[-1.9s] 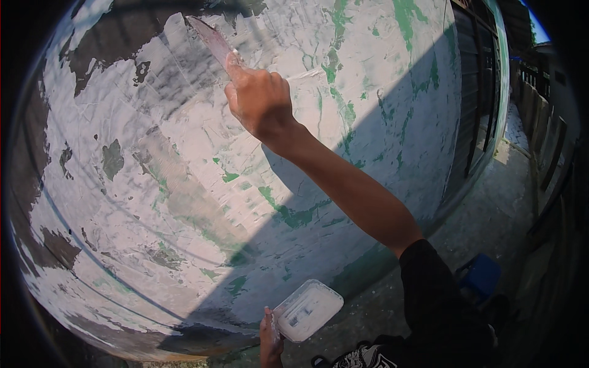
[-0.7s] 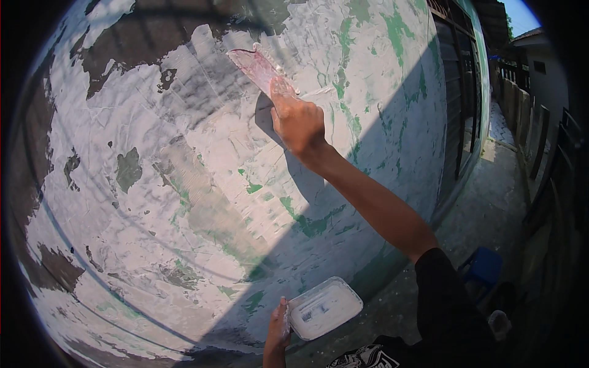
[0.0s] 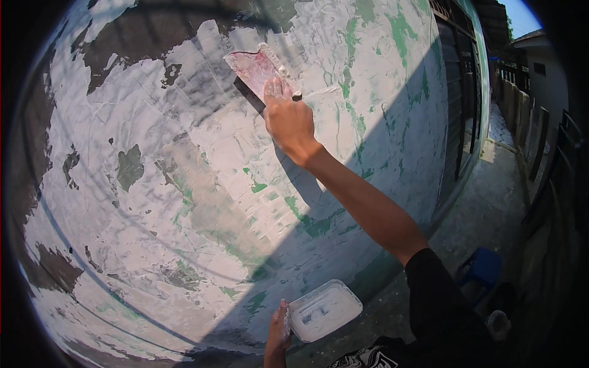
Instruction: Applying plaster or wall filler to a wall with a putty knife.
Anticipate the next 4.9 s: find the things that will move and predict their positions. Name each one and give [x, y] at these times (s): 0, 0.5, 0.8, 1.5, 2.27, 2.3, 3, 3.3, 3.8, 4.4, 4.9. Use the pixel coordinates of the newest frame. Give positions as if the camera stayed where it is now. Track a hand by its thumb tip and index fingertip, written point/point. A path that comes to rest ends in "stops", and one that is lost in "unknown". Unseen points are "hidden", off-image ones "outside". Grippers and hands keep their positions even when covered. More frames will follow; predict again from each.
pink plaster-stained putty scraper: [261, 74] [247, 74] [280, 32] [277, 306] [303, 344] [301, 343] [292, 323] [299, 321] [244, 273] [115, 161] [122, 158]
clear plastic tub of white filler: [325, 311] [320, 313] [309, 319] [309, 326] [305, 328] [305, 328] [308, 324] [314, 323] [275, 326] [231, 365] outside
left hand: [281, 302]/[300, 306] [275, 307]/[294, 308] [266, 316]/[285, 316] [264, 318]/[275, 314] [259, 321]/[281, 320] [260, 320]/[282, 320] [264, 315]/[285, 316] [268, 316]/[289, 317] [223, 324]/[248, 320] [190, 354]/[211, 355] [190, 360]/[210, 361]
right hand: [273, 109]/[272, 88] [270, 115]/[265, 87] [288, 63]/[289, 46] [305, 293]/[284, 288] [339, 322]/[308, 327] [339, 322]/[309, 327] [317, 311]/[299, 309] [324, 308]/[307, 306] [271, 274]/[256, 265] [141, 195]/[119, 165] [150, 192]/[124, 162]

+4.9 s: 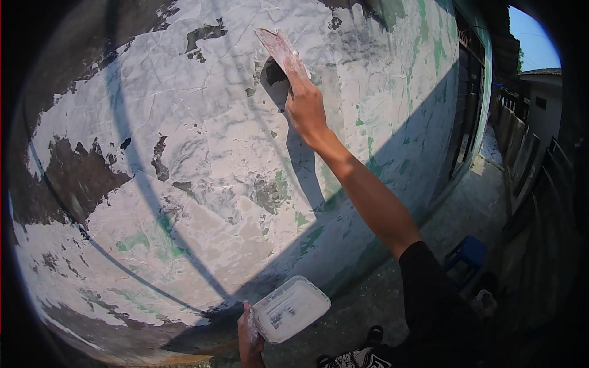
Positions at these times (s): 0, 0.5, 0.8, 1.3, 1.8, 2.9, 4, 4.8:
pink plaster-stained putty scraper: [283, 55] [273, 80] [284, 86] [278, 87] [277, 83] [265, 96] [308, 65] [315, 73]
clear plastic tub of white filler: [291, 309] [286, 313] [288, 313] [296, 307] [299, 304] [301, 307] [298, 316] [303, 309]
left hand: [243, 305]/[265, 305] [238, 310]/[260, 309] [243, 311]/[264, 309] [251, 307]/[271, 305] [254, 303]/[275, 302] [257, 308]/[276, 306] [256, 317]/[274, 315] [261, 311]/[280, 310]
right hand: [294, 93]/[290, 59] [314, 95]/[290, 75] [316, 88]/[293, 76] [303, 90]/[289, 76] [306, 81]/[288, 70] [291, 90]/[273, 81] [333, 68]/[322, 53] [337, 76]/[327, 62]

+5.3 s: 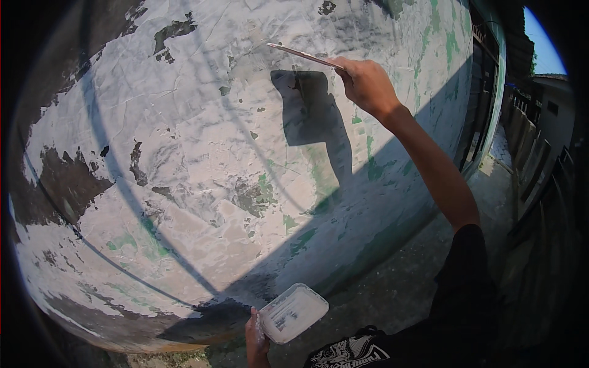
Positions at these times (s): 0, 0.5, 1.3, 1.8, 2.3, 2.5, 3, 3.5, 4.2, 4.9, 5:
pink plaster-stained putty scraper: [306, 56] [298, 50] [295, 17] [300, 51] [302, 57] [291, 71] [297, 70] [300, 58] [326, 18] [268, 48] [265, 65]
clear plastic tub of white filler: [294, 313] [297, 313] [295, 320] [297, 321] [292, 326] [293, 327] [296, 328] [298, 325] [305, 318] [310, 316] [310, 315]
left hand: [250, 310]/[269, 310] [254, 309]/[273, 309] [252, 316]/[271, 317] [255, 316]/[274, 316] [250, 319]/[269, 320] [250, 320]/[269, 320] [253, 320]/[272, 321] [255, 321]/[274, 321] [264, 317]/[281, 316] [268, 310]/[286, 311] [268, 309]/[286, 310]
right hand: [345, 78]/[332, 62] [302, 75]/[306, 63] [326, 52]/[321, 30] [332, 82]/[313, 62] [330, 86]/[312, 66] [317, 94]/[301, 77] [325, 93]/[307, 77] [333, 85]/[321, 65] [347, 52]/[340, 35] [303, 67]/[287, 51] [300, 83]/[281, 68]

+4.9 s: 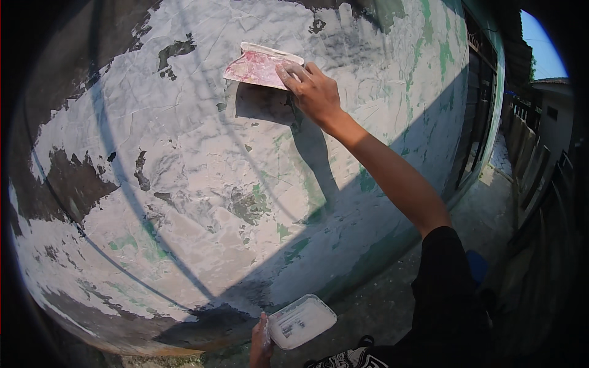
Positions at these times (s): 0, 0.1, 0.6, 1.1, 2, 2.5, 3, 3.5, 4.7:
pink plaster-stained putty scraper: [263, 67] [261, 82] [270, 78] [286, 95] [303, 295] [325, 304] [330, 315] [330, 308] [331, 307]
clear plastic tub of white filler: [302, 322] [302, 322] [298, 326] [298, 325] [320, 314] [332, 312] [332, 303] stops
left hand: [261, 315]/[279, 317] [261, 314]/[279, 316] [257, 319]/[274, 321] [259, 316]/[276, 318] [276, 296]/[294, 300] [292, 296]/[309, 299] [293, 290]/[309, 293] stops
right hand: [295, 85]/[280, 70] [293, 100]/[275, 85] [303, 94]/[287, 82] [317, 113]/[303, 98] [340, 295]/[316, 288] [355, 302]/[343, 299] [361, 307]/[347, 304] [366, 298]/[348, 294] [370, 301]/[343, 295]

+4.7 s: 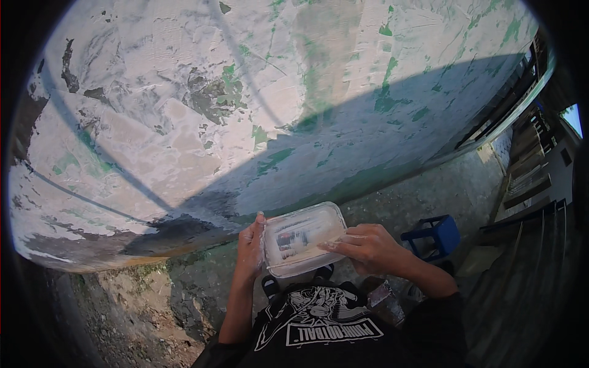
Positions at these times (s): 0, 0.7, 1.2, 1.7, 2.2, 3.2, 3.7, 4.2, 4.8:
pink plaster-stained putty scraper: [304, 256] [311, 243] [325, 226] [379, 173] [460, 53] hidden hidden hidden hidden
clear plastic tub of white filler: [306, 239] [313, 240] [320, 233] [349, 203] [396, 106] [367, 81] [368, 110] [401, 119] [372, 136]
left hand: [259, 216]/[278, 222] [271, 213]/[288, 220] [281, 203]/[293, 213] [315, 168]/[324, 176] [357, 63]/[374, 82] [301, 32]/[334, 57] [310, 66]/[339, 87] [360, 79]/[377, 98] [330, 107]/[342, 117]
right hand: [351, 258]/[322, 245] [351, 246]/[332, 233] [348, 239]/[336, 226] [392, 191]/[387, 173] [471, 64]/[453, 53] unknown

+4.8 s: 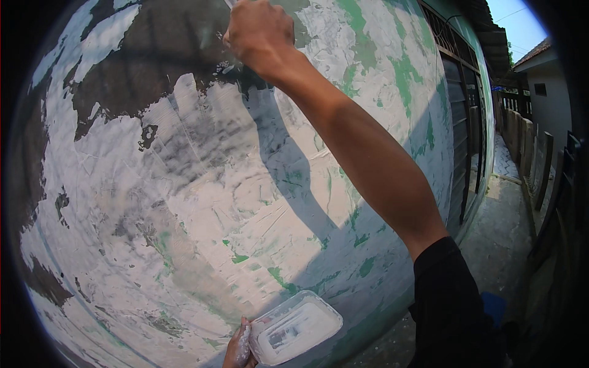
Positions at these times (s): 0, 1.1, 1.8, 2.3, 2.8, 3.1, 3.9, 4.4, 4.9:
pink plaster-stained putty scraper: [229, 4] [254, 2] outside [266, 4] [236, 20] [269, 6] [198, 33] [248, 37] [245, 72]
clear plastic tub of white filler: [295, 328] [289, 333] [301, 334] [297, 340] [299, 340] [302, 340] [296, 344] [300, 345] [305, 347]
left hand: [243, 321]/[264, 322] [244, 328]/[257, 327] [254, 328]/[266, 321] [249, 334]/[260, 332] [255, 333]/[264, 328] [260, 336]/[267, 332] [254, 341]/[258, 337] [258, 340]/[263, 336] [262, 339]/[270, 334]
right hand: [234, 33]/[240, 32] [264, 22]/[270, 24] [278, 18]/[284, 21] [271, 19]/[275, 20] [251, 47]/[263, 47] [279, 27]/[288, 28] [228, 56]/[235, 54] [256, 64]/[269, 64] [260, 98]/[267, 101]

